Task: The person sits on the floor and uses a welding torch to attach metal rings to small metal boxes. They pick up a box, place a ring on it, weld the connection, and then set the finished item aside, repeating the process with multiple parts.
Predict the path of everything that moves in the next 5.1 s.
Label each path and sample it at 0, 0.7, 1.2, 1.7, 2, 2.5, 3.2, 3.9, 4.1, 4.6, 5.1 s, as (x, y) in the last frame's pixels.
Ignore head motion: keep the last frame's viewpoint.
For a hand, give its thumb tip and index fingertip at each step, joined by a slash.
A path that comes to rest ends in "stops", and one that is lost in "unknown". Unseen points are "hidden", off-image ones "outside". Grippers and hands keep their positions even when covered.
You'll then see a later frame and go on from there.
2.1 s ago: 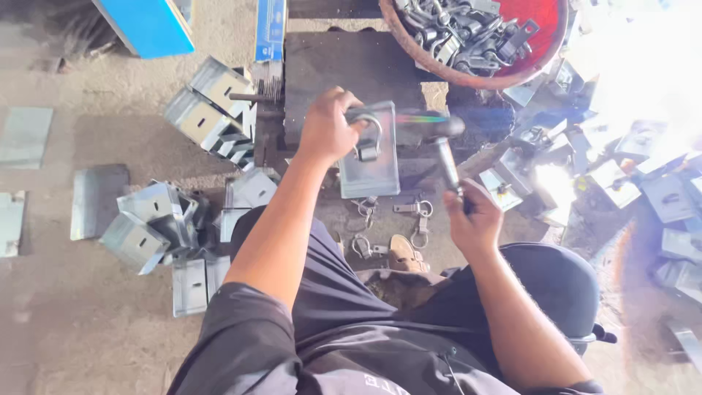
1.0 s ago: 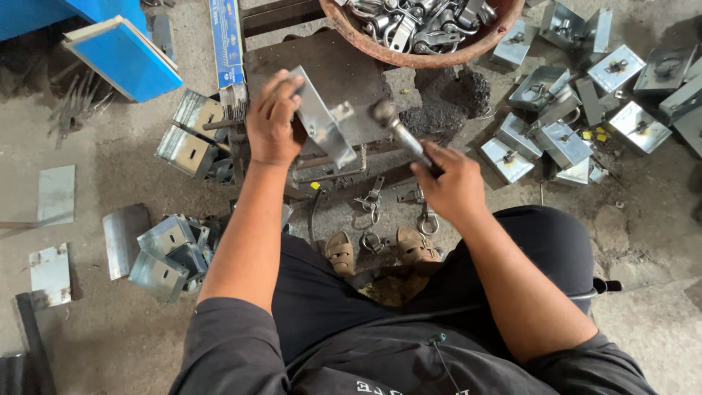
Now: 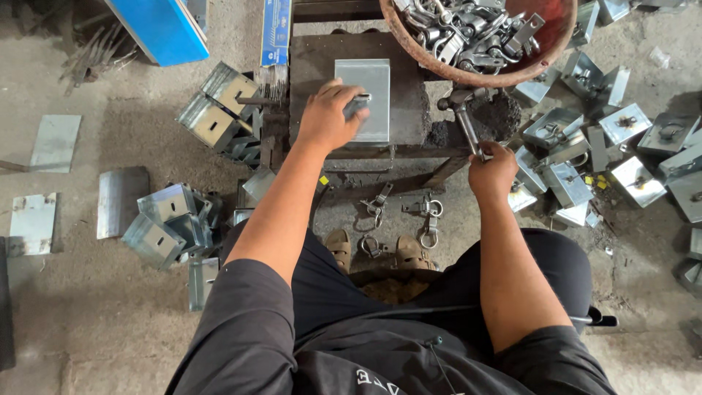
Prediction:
metal box with ring shackle: (363, 101) (358, 107) (363, 103) (361, 94) (358, 93) (352, 97) (350, 103) (351, 107) stops
ball-peen hammer: (466, 126) (467, 127) (476, 142) stops
welding electrode holder with cable: (600, 318) (600, 318) (600, 318) (608, 320) (659, 278) (489, 170) (442, 181) stops
left hand: (360, 112)/(357, 99) (364, 95)/(358, 90) (354, 88)/(348, 78) (356, 83)/(351, 77) (354, 81)/(349, 77) (349, 83)/(344, 78) (349, 85)/(344, 80) (346, 86)/(340, 80) (346, 86)/(330, 79) (346, 84)/(316, 72) (348, 85)/(316, 74)
right hand: (474, 156)/(483, 142) (468, 151)/(483, 138) (612, 226)/(634, 225) (610, 294)/(599, 290) (667, 247)/(661, 239) (452, 183)/(491, 162) (414, 192)/(444, 180) stops

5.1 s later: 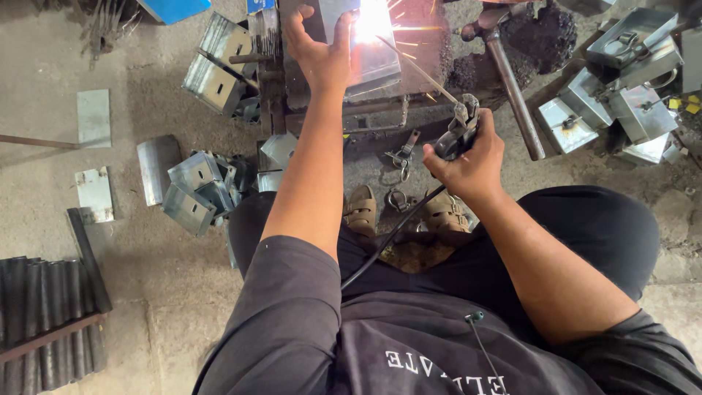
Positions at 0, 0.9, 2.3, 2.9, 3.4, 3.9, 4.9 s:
metal box with ring shackle: (367, 46) (367, 46) (367, 46) (367, 46) (367, 46) (332, 46) (341, 45)
welding electrode holder with cable: (457, 132) (462, 137) (486, 151) (516, 173) (459, 208) (511, 258) (612, 214)
left hand: (347, 19)/(308, 10) (350, 24)/(311, 17) (360, 32)/(317, 19) (364, 48)/(315, 33) (280, 80)/(243, 72) (350, 146)/(264, 135) (273, 175)/(365, 151)
right hand: (427, 147)/(462, 126) (429, 149)/(464, 132) (448, 163)/(484, 141) (472, 174)/(516, 147) (434, 193)/(475, 165) (503, 212)/(529, 188) (624, 176)/(623, 164)

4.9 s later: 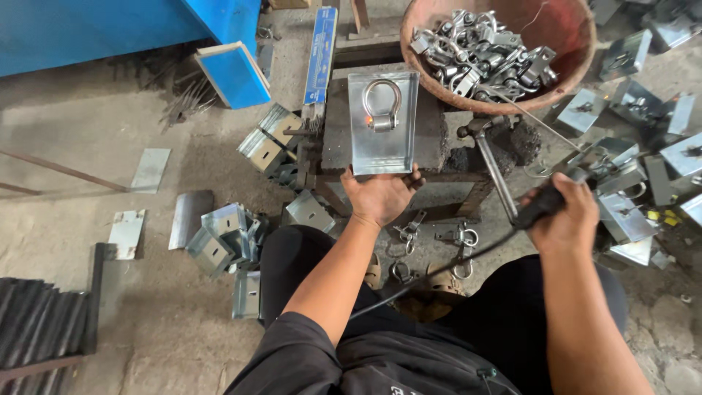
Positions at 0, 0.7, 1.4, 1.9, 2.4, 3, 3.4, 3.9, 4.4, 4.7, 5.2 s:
metal box with ring shackle: (382, 122) (437, 165) (438, 165) (395, 138) (390, 139) (393, 136) (387, 135) (421, 139) (427, 150) (434, 163) (440, 174)
ball-peen hammer: (490, 162) (490, 162) (490, 162) (490, 162) (470, 157) (424, 162) (452, 135) (514, 149) (540, 166) (571, 174) (488, 193)
welding electrode holder with cable: (552, 195) (636, 354) stops
left hand: (346, 164)/(405, 153) (358, 200)/(416, 212) (373, 177)/(382, 186) (378, 131)/(379, 132) (378, 134)/(375, 141) (377, 133)/(371, 147) (370, 131)/(368, 143) (387, 138)/(384, 135) (397, 149)/(389, 134) (396, 162)/(385, 151) (388, 167)/(379, 157)
right hand: (563, 184)/(563, 180) (700, 319)/(695, 320) (423, 183)/(441, 179) (425, 172)/(442, 149) (471, 189)/(479, 169) (424, 201)/(429, 174) (431, 184)/(443, 160) (477, 175)/(484, 169) (504, 177)/(508, 180) (519, 178)/(530, 175) (456, 206)/(465, 202)

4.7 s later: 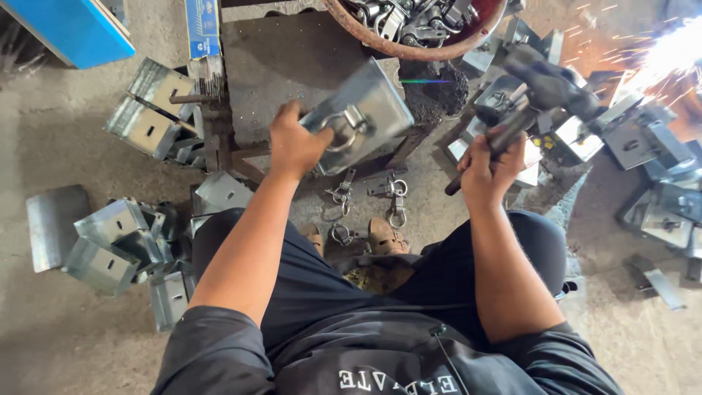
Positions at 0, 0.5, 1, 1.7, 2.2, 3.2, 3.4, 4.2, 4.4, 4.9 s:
metal box with ring shackle: (358, 118) (356, 133) (351, 133) (354, 134) (351, 139) (358, 144) (359, 147) (344, 136) (340, 133) (330, 101)
ball-peen hammer: (518, 121) (420, 154) (395, 158) (435, 143) (429, 113) (447, 119) (430, 121) (418, 108) (418, 108) (429, 121)
left hand: (327, 130)/(311, 116) (317, 137)/(303, 125) (311, 138)/(299, 128) (315, 140)/(302, 125) (310, 137)/(297, 123) (323, 139)/(312, 124) (320, 139)/(310, 123) (302, 129)/(289, 112) (298, 126)/(285, 110) (299, 138)/(286, 130)
right hand: (481, 136)/(494, 131) (408, 175)/(417, 169) (397, 176)/(402, 171) (416, 167)/(422, 161) (430, 140)/(440, 121) (443, 145)/(450, 131) (432, 147)/(437, 128) (415, 133)/(429, 120) (414, 133)/(427, 122) (434, 128)/(443, 115)

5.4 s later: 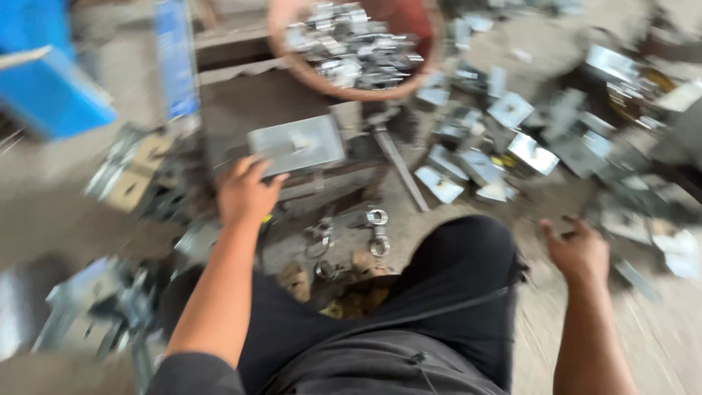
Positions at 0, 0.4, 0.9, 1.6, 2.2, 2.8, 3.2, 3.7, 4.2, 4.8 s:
welding electrode holder with cable: (521, 271) (541, 285) (616, 204) (417, 194) (402, 184) (401, 186) (399, 181) (399, 184) (398, 188) (356, 224)
left hand: (284, 177)/(268, 163) (296, 180)/(282, 167) (289, 197)/(275, 182) (279, 178)/(273, 177) (278, 178)/(274, 179) (277, 178)/(274, 180) (276, 177)/(272, 175) (278, 178)/(273, 180) (291, 184)/(278, 171) (350, 266)/(353, 243)
right hand: (539, 223)/(566, 218) (540, 279)/(514, 282) (638, 201)/(606, 181) (401, 197)/(418, 174) (382, 201)/(400, 174) (382, 200)/(396, 180) (382, 199)/(395, 178) (383, 199)/(396, 174) (389, 193)/(401, 174) (348, 234)/(358, 202)

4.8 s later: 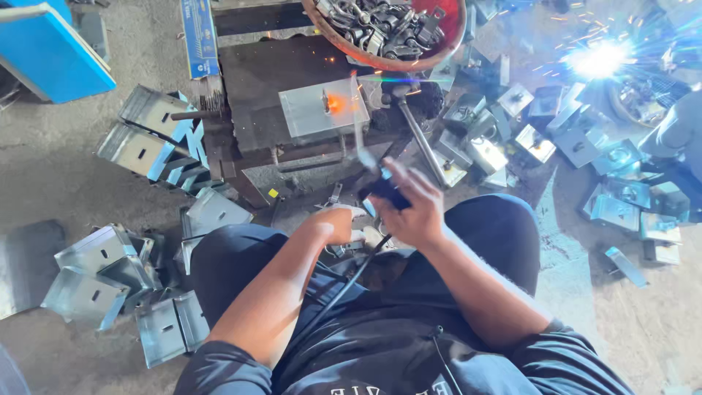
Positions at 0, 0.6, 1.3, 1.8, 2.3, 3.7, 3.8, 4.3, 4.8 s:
metal box with ring shackle: (324, 106) (324, 106) (324, 106) (324, 106) (324, 106) (324, 106) (320, 104) (669, 164) (643, 179)
welding electrode holder with cable: (384, 184) (317, 184) (314, 190) (316, 187) (319, 186) (553, 259) (556, 262) (560, 267) hidden
left hand: (361, 239)/(363, 216) (367, 223)/(373, 210) (366, 222)/(372, 213) (365, 221)/(371, 213) (364, 220)/(369, 213) (313, 130)/(322, 68) (326, 141)/(345, 95) (583, 173)/(607, 134) (279, 209)/(270, 189)
right hand: (372, 197)/(386, 161) (322, 204)/(318, 169) (321, 207)/(315, 173) (322, 205)/(318, 171) (324, 203)/(319, 168) (569, 245)/(552, 264) (574, 255)/(560, 271) (607, 282)/(598, 290) (594, 193)/(585, 202)

